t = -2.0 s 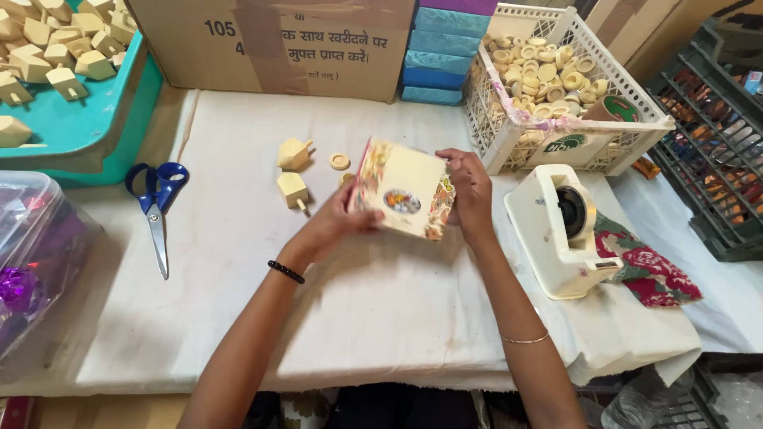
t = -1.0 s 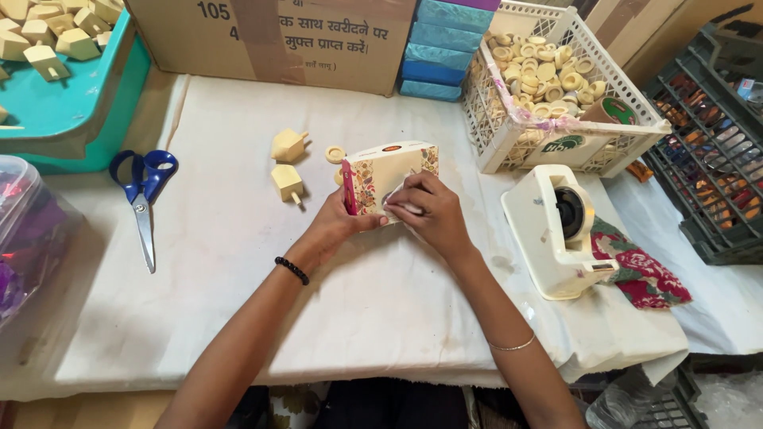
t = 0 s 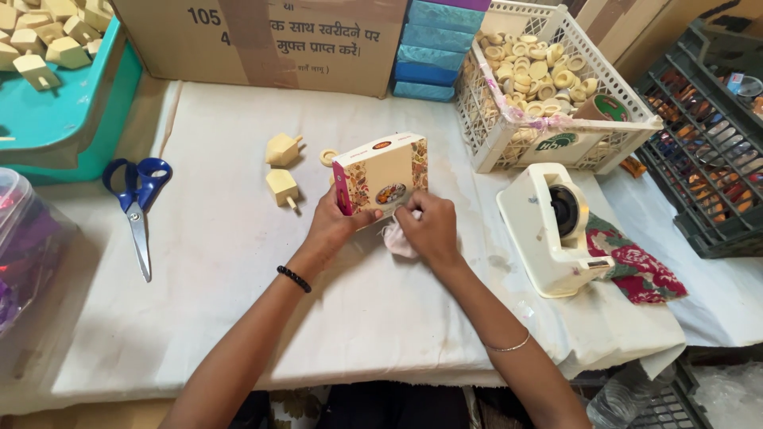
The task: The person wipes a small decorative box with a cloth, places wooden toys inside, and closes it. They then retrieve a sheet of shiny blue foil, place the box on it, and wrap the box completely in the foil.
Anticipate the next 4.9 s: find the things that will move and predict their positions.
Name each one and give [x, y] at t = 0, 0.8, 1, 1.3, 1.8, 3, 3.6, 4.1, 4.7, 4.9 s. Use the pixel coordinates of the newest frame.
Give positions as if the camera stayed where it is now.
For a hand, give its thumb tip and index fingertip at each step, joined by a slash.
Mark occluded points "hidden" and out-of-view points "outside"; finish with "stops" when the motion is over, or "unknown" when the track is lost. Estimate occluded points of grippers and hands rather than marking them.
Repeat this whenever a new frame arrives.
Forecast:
cream floral box lid: [381, 178] [380, 182] [375, 182] [375, 188] [373, 192] [374, 195] [382, 198] [384, 211] [382, 219] [423, 138]
white box base: hidden hidden hidden hidden hidden [375, 160] [373, 163] [361, 177] [305, 126] [297, 123]
pale pink cloth: [398, 237] [426, 215] [420, 214] [418, 224] [424, 226] [434, 221] [438, 229] [440, 222] [443, 229] [447, 213]
left hand: [379, 215]/[369, 186] [379, 221]/[341, 156] [365, 196]/[320, 144] [322, 162]/[337, 146] [298, 160]/[334, 151] [313, 156]/[337, 152] [334, 169]/[341, 155] [342, 186]/[328, 144] [274, 153]/[277, 126] [261, 151]/[283, 128]
right hand: [400, 208]/[408, 212] [430, 170]/[435, 155] [409, 188]/[418, 156] [398, 213]/[414, 151] [400, 222]/[413, 150] [412, 214]/[406, 176] [415, 213]/[409, 176] [424, 203]/[419, 180] [423, 217]/[421, 196] [442, 169]/[443, 176]

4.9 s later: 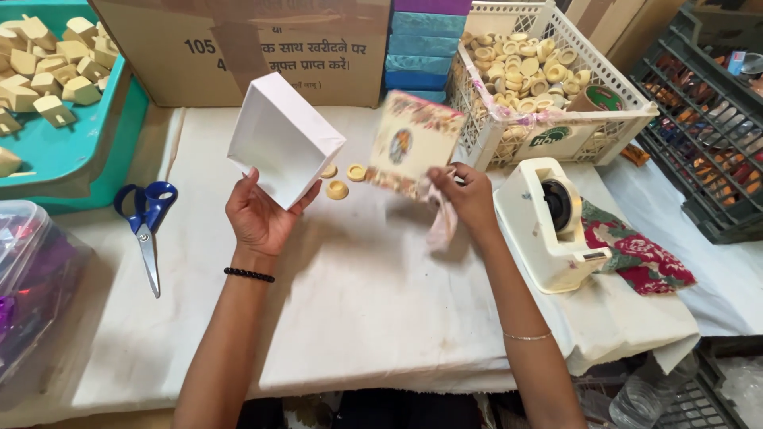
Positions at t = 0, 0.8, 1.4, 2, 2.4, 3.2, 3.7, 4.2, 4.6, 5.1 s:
white box base: [285, 141] [382, 201] [413, 217] [395, 208] [396, 205] [397, 205] [407, 219] [406, 219] [398, 216] [400, 213]
pale pink cloth: [441, 217] [404, 177] hidden hidden hidden [411, 203] [382, 232] [382, 232] [411, 217] [415, 228]
left hand: [251, 170]/[273, 146] [354, 203]/[339, 163] [383, 228]/[373, 180] [365, 222]/[361, 176] [367, 221]/[363, 178] [371, 218]/[368, 186] [366, 200]/[375, 186] [368, 203]/[378, 186] [374, 205]/[378, 187] [381, 210]/[381, 186]
right hand: [432, 174]/[435, 181] [403, 192]/[416, 170] [383, 211]/[379, 198] [382, 241]/[360, 232] [388, 239]/[376, 231] [409, 232]/[395, 213] [372, 206]/[374, 200] [379, 206]/[380, 203] [414, 194]/[415, 190] [439, 208]/[437, 209]

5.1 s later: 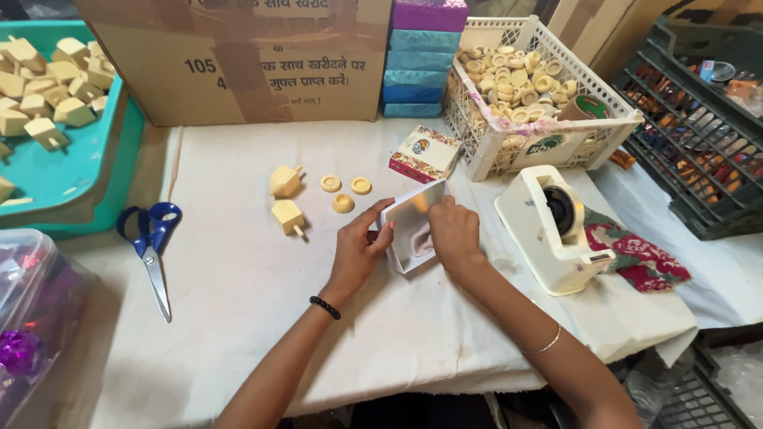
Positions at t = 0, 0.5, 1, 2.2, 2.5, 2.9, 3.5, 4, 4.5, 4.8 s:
white box base: [412, 226] [414, 231] [415, 237] [441, 214] [440, 216] [453, 219] [432, 240] [432, 226] [430, 227] [425, 226]
pale pink cloth: [422, 240] [404, 245] [407, 247] [413, 232] [413, 228] [463, 194] [432, 202] [444, 212] stops
left hand: [393, 224]/[391, 199] [393, 225]/[393, 200] [395, 230]/[394, 201] [382, 248]/[389, 241] [385, 250]/[393, 241] [386, 251]/[391, 248] [390, 279]/[397, 223] [403, 267]/[403, 255] stops
right hand: [446, 219]/[443, 220] [398, 225]/[396, 217] [406, 228]/[401, 217] [417, 240]/[411, 236] [425, 240]/[414, 226] [459, 191]/[456, 178] [418, 225]/[418, 199] [452, 199]/[436, 181] [454, 199]/[440, 176] [463, 192]/[437, 177]

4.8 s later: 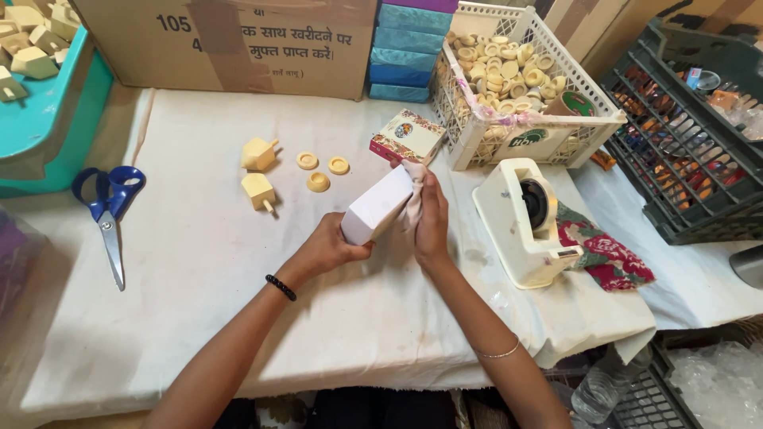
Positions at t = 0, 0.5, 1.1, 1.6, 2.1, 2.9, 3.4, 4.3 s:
cream floral box lid: [408, 137] [408, 137] [408, 137] [408, 137] [411, 144] [410, 172] [409, 193] [379, 133]
white box base: [378, 205] [366, 191] [325, 180] [186, 160] [193, 151] stops
pale pink cloth: [412, 197] [397, 216] [369, 232] [362, 222] [366, 231] [401, 201] [428, 178] [388, 227]
left hand: [370, 250]/[367, 237] [372, 238]/[370, 214] [341, 212]/[356, 180] [274, 163]/[272, 134] [411, 178]/[390, 122] [353, 179]/[387, 200] [371, 190]/[386, 219] [366, 182]/[354, 133]
right hand: [432, 178]/[408, 161] [409, 189]/[388, 192] [372, 214]/[354, 216] [377, 208]/[357, 208] [374, 208]/[358, 209] [374, 218]/[366, 197] [437, 171]/[441, 158] [385, 211]/[396, 198]

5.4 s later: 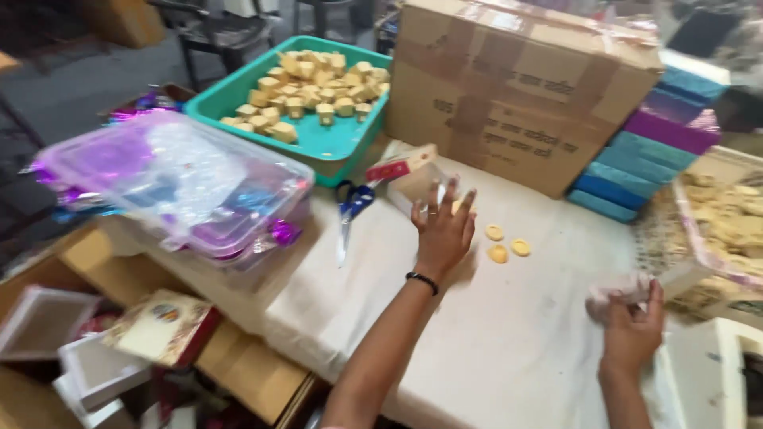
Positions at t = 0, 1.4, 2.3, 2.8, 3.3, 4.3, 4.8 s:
pale pink cloth: [613, 298] [617, 280] [617, 280] [630, 276] [532, 266] [532, 312] [533, 311]
wooden spinning top: hidden [462, 220] hidden hidden [537, 252] hidden hidden
left hand: [468, 216]/[467, 193] [499, 254]/[494, 240] [480, 237]/[476, 213] [480, 250]/[476, 213] [538, 282]/[531, 243] [516, 279]/[535, 269] [429, 198]/[413, 187]
right hand: [614, 296]/[636, 281] [556, 302]/[566, 285] [554, 309]/[561, 293] [587, 287]/[596, 267] [530, 288]/[538, 266] [555, 275]/[534, 295] [544, 277]/[534, 295]

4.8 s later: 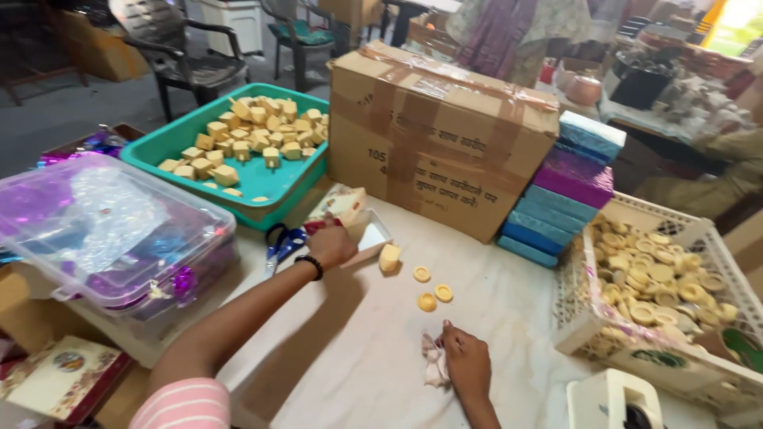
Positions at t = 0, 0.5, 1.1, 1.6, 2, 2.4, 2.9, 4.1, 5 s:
cream floral box lid: [337, 207] [330, 171] [293, 196] stops
white box base: [367, 236] [367, 236] [338, 206] [435, 338] [435, 338] [435, 338] [438, 338] [448, 338] [437, 335]
pale pink cloth: [434, 360] [430, 358] [430, 356] [505, 366] [492, 374] [485, 371] [486, 346] [497, 368] [483, 360]
wooden spinning top: hidden hidden hidden [389, 331] [372, 302] [370, 299] [379, 313] [459, 342] [457, 340]
left hand: [349, 244]/[337, 233] [333, 207]/[334, 172] [363, 240]/[356, 234] [377, 356]/[414, 344] [379, 303]/[388, 276] [376, 313]/[377, 269] [373, 327]/[377, 286] [462, 362]/[469, 324] [378, 271]/[396, 249]
right hand: [446, 323]/[441, 342] [440, 323]/[435, 344] [446, 320]/[435, 337] [549, 344]/[524, 346] [515, 341]/[495, 349] [496, 335]/[481, 347] [466, 347]/[474, 320] [485, 329]/[476, 316] [481, 322]/[468, 313]

